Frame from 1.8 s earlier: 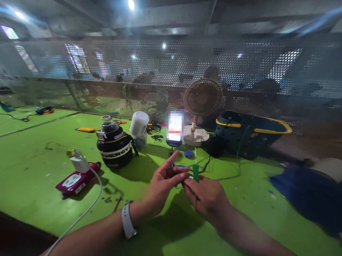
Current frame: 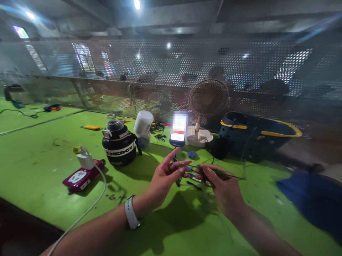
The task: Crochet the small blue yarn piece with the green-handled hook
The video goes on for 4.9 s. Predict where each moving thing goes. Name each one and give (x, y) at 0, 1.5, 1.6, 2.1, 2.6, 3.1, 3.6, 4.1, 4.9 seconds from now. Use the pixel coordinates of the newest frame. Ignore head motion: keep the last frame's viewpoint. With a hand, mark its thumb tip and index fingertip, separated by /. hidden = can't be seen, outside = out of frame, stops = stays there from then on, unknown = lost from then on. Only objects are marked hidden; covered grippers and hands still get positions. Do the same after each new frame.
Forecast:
green-handled crochet hook: (211, 172) (213, 176) (213, 176) (213, 184) (213, 181) (214, 181) (206, 184) (197, 184) (212, 182)
small blue yarn piece: (180, 171) (181, 170) (181, 169) (181, 170) (187, 172) stops
left hand: (186, 168)/(178, 148) (187, 170)/(178, 146) (187, 170)/(178, 146) (187, 169)/(177, 146) (189, 173)/(182, 148) (189, 173)/(183, 148) (191, 173)/(182, 148) (188, 171)/(181, 149) (190, 176)/(188, 152)
right hand: (202, 169)/(200, 165) (201, 173)/(196, 170) (202, 171)/(197, 169) (198, 178)/(193, 171) (201, 176)/(196, 171) (201, 177)/(195, 169) (195, 181)/(187, 174) (194, 185)/(186, 178) (197, 175)/(192, 169)

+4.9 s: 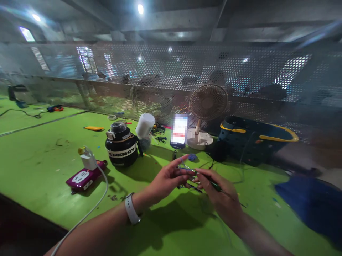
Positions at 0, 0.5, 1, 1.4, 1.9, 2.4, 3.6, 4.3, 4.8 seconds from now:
green-handled crochet hook: (212, 183) (214, 190) (203, 195) (209, 199) (218, 196) (218, 194) (218, 197) (209, 198) (202, 196)
small blue yarn piece: (185, 172) (189, 178) (187, 179) (188, 179) (185, 178) (186, 179) (184, 176) (186, 177) (188, 179)
left hand: (191, 178)/(189, 154) (191, 178)/(187, 156) (194, 180)/(186, 155) (193, 183)/(188, 158) (191, 183)/(190, 160) (190, 183)/(190, 159) (191, 178)/(184, 153) (192, 181)/(184, 155) (192, 180)/(182, 154)
right hand: (197, 177)/(193, 170) (202, 179)/(196, 174) (196, 191)/(189, 182) (200, 191)/(193, 187) (208, 190)/(200, 187) (207, 190)/(199, 186) (206, 192)/(197, 187) (202, 192)/(193, 187) (199, 195)/(194, 190)

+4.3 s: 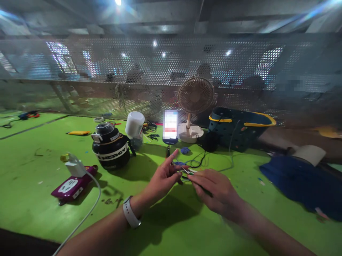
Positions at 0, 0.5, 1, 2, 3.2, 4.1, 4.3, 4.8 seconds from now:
green-handled crochet hook: (202, 187) (196, 186) (196, 185) (210, 185) (213, 177) (200, 172) stops
left hand: (186, 173)/(177, 150) (186, 173)/(174, 149) (184, 172)/(177, 151) (182, 169)/(172, 146) (185, 173)/(175, 144) (184, 171)/(171, 142) (184, 172)/(173, 143) (185, 172)/(174, 144)
right hand: (196, 182)/(187, 179) (193, 185)/(187, 182) (193, 182)/(189, 176) (200, 182)/(193, 176) (204, 173)/(197, 170) (204, 164)/(194, 166) stops

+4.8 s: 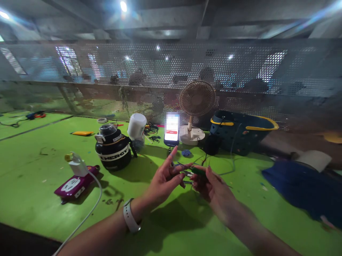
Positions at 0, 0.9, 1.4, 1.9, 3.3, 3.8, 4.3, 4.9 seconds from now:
green-handled crochet hook: (200, 172) (204, 174) (200, 182) (186, 184) (187, 182) (197, 186) (205, 183) (204, 185)
left hand: (186, 174)/(175, 146) (184, 172)/(171, 145) (184, 171)/(167, 147) (185, 172)/(167, 148) (184, 170)/(167, 150) (186, 172)/(175, 151) (187, 174)/(176, 152) (188, 177)/(179, 154)
right hand: (206, 168)/(195, 168) (205, 173)/(196, 168) (193, 183)/(186, 173) (188, 191)/(179, 180) (190, 185)/(183, 177) (190, 186)/(187, 176) (197, 188)/(190, 173) (198, 190)/(191, 173)

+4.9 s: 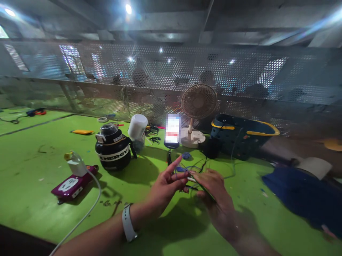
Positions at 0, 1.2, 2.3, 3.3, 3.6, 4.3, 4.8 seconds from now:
small blue yarn piece: (186, 176) (184, 177) (177, 176) (184, 177) (185, 176) (188, 176) (183, 177)
left hand: (189, 180)/(180, 156) (183, 184)/(189, 164) (174, 180)/(185, 168) (183, 182)/(186, 156) (186, 180)/(181, 153) (190, 184)/(183, 156) (182, 186)/(190, 164)
right hand: (199, 194)/(191, 177) (200, 199)/(192, 185) (204, 199)/(195, 186) (204, 193)/(196, 186) (203, 190)/(196, 184) (197, 188)/(192, 183) (201, 198)/(194, 186)

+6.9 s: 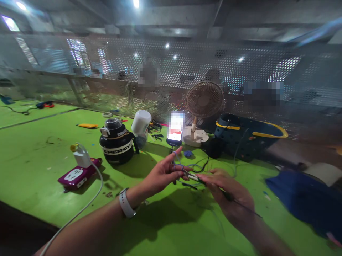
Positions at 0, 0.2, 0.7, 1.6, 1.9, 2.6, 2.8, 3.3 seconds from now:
green-handled crochet hook: (223, 192) (217, 192) (196, 192) (195, 189) (195, 188) (203, 181) (209, 184) (208, 183)
left hand: (185, 173)/(181, 146) (186, 172)/(178, 145) (186, 170)/(172, 147) (186, 170)/(169, 147) (186, 171)/(170, 147) (189, 181)/(187, 161) (189, 182)/(187, 157) (190, 179)/(182, 153)
right hand: (206, 184)/(199, 178) (204, 187)/(196, 180) (192, 192)/(187, 183) (194, 193)/(187, 185) (192, 192)/(186, 184) (194, 186)/(190, 177) (204, 185)/(194, 174) (201, 182)/(192, 172)

